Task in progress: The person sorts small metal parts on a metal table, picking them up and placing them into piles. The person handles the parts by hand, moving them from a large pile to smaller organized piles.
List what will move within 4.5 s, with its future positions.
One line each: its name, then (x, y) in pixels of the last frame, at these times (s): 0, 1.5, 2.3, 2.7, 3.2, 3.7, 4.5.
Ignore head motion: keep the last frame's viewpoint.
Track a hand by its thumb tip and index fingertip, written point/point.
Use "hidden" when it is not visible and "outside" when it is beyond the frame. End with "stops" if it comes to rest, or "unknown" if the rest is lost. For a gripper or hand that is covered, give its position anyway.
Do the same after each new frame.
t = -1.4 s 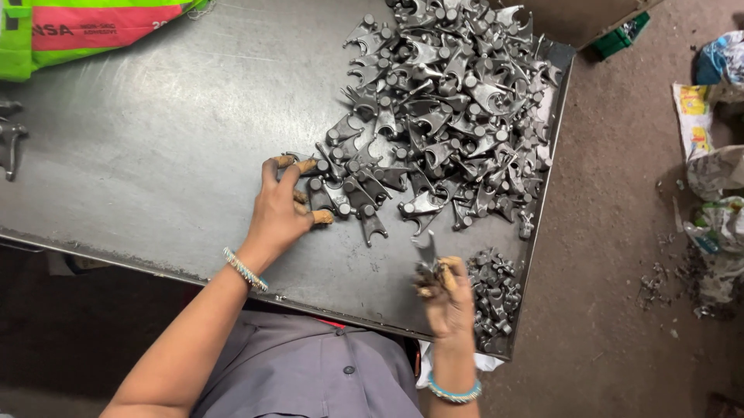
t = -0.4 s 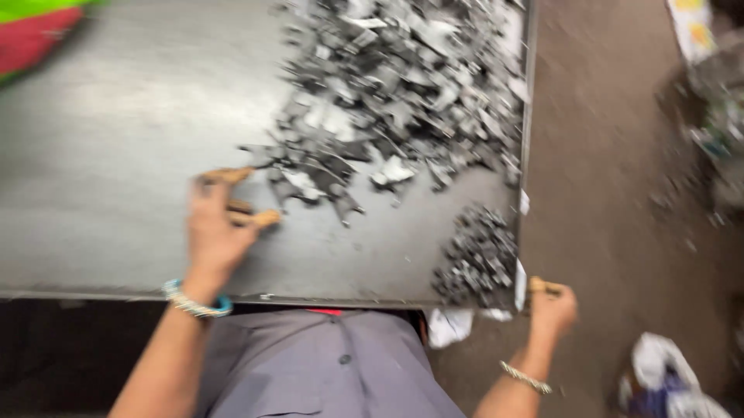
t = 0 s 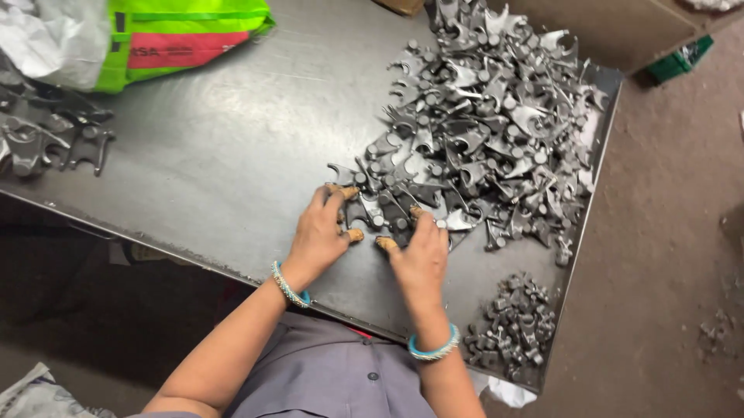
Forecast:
handful of metal forks: (363, 211) (355, 233) (358, 238) (356, 252) (379, 254) (359, 264) (368, 274)
grey metal shift fork: hidden hidden (413, 272) (436, 267) (439, 272) hidden hidden
shiny metal shift fork: (459, 221) (459, 221) (459, 221) (459, 221) (459, 221) (449, 227) (449, 243)
left hand: (356, 233)/(353, 189) (345, 215)/(374, 202) (343, 214)/(373, 211) (370, 243)/(371, 233) (384, 247)/(390, 246) (364, 237)/(381, 236) (365, 248)/(387, 255)
right hand: (384, 241)/(413, 215) (394, 247)/(396, 215) (415, 284)/(433, 256) (450, 275)/(449, 272) (466, 275)/(450, 274) (450, 240)/(450, 217) (442, 243)/(459, 225)

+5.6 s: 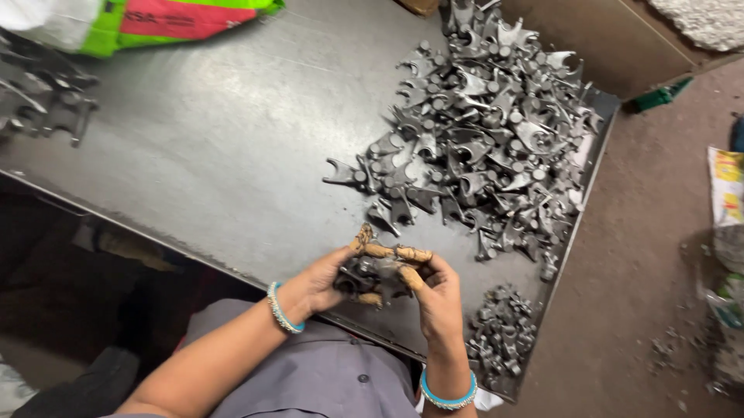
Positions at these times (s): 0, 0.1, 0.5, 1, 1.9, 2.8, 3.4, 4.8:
handful of metal forks: (364, 276) (363, 268) (206, 173) hidden hidden hidden hidden hidden
grey metal shift fork: (344, 174) (344, 174) (344, 174) (344, 174) (347, 177) (365, 223) stops
dark metal shift fork: hidden hidden (379, 259) (379, 259) (379, 259) (379, 259) (379, 259) (410, 257)
handful of metal forks: hidden hidden hidden (416, 274) (399, 256) (362, 257) (349, 268) (359, 265)
grey metal shift fork: hidden hidden hidden hidden hidden (386, 223) (433, 271) hidden
left hand: (360, 245)/(381, 251) (353, 239)/(376, 244) (170, 137)/(202, 134) outside/(33, 58) (351, 195)/(340, 160) (358, 230)/(371, 243) (365, 260)/(365, 238) (353, 235)/(371, 246)
right hand: (407, 267)/(407, 251) (406, 241)/(412, 228) (410, 235)/(411, 205) (403, 285)/(426, 269) (388, 273)/(406, 264) (397, 228)/(397, 205) (422, 279)/(446, 267) (420, 259)/(424, 237)

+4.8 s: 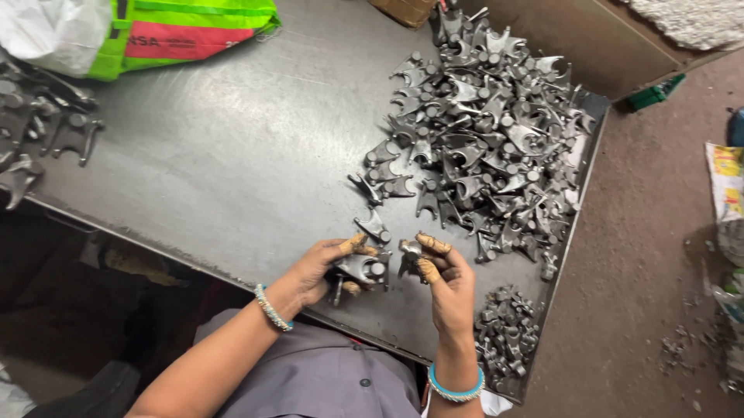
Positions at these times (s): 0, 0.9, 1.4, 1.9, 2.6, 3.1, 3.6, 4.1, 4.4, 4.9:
grey metal shift fork: (373, 226) (415, 248) (381, 267) (381, 260) (363, 233) hidden hidden hidden hidden hidden
handful of metal forks: (360, 271) (356, 259) (338, 259) (28, 122) hidden hidden hidden hidden hidden hidden
grey metal shift fork: hidden hidden hidden hidden hidden (413, 232) (420, 278) (406, 270) (403, 270) (393, 264)
left hand: (354, 241)/(371, 252) (348, 239)/(360, 237) (335, 234)/(350, 231) outside/(0, 109) (363, 210)/(370, 206) (380, 211)/(374, 152) (386, 248)/(376, 226) (381, 260)/(390, 265) (374, 255)/(384, 258) (370, 255)/(381, 254)
right hand: (420, 262)/(424, 241) (429, 251)/(420, 240) (397, 241)/(406, 227) (366, 269)/(389, 254) (396, 221)/(406, 201) (406, 242)/(420, 222) (437, 288)/(449, 262) (420, 278)/(413, 269) (415, 280)/(413, 271) (403, 282)/(405, 267)

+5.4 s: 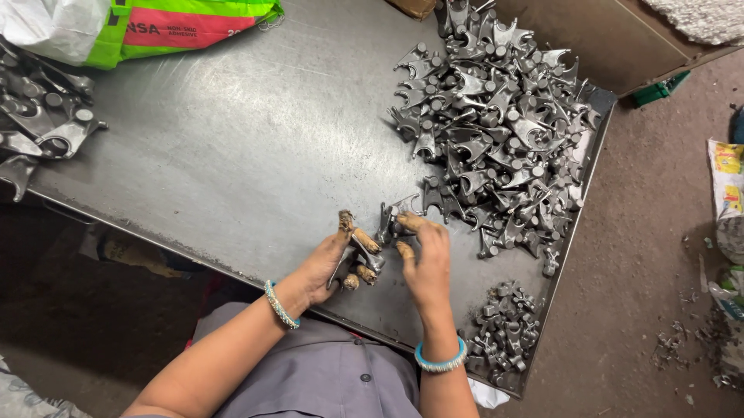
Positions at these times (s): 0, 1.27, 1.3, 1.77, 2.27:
shiny metal shift fork: (401, 226) (430, 292) (441, 298) hidden hidden
left hand: (345, 225)/(368, 246) (360, 253)/(373, 265) (356, 251)/(369, 264) (302, 258)/(307, 256) (319, 255)/(320, 246)
right hand: (401, 247)/(405, 224) (424, 309)/(451, 295) (431, 313)/(459, 302) outside (555, 314)/(566, 316)

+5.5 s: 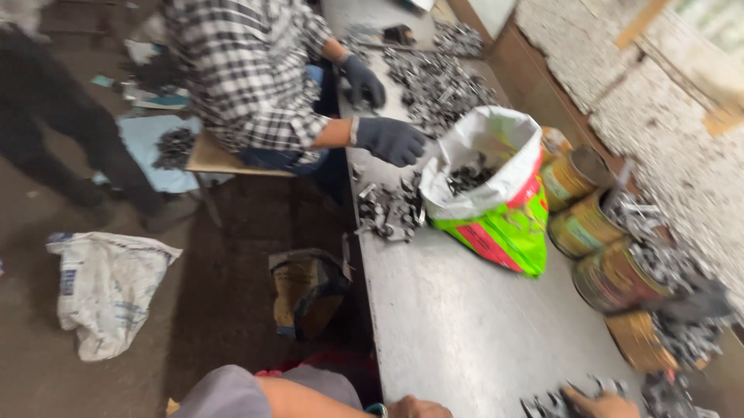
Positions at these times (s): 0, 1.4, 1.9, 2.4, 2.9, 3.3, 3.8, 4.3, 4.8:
right hand: (556, 377)/(590, 388) (583, 416)/(621, 406) outside (578, 363)/(609, 362) outside outside outside outside outside

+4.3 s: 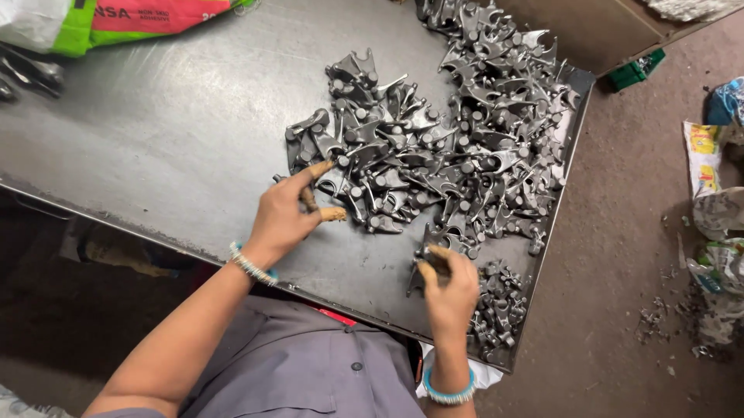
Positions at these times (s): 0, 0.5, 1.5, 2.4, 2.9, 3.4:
grey metal shift fork: (425, 261) (388, 260) (372, 261) (376, 254) (313, 233) hidden
left hand: (338, 214)/(327, 166) (336, 233)/(339, 234) (331, 236)/(337, 232) (346, 239)/(361, 245) (327, 223)/(331, 220) (293, 188)/(280, 169)
right hand: (415, 264)/(429, 246) (389, 266)/(403, 251) (371, 272)/(372, 251) (386, 255)/(382, 247) (367, 238)/(385, 215) (360, 261)/(377, 248)

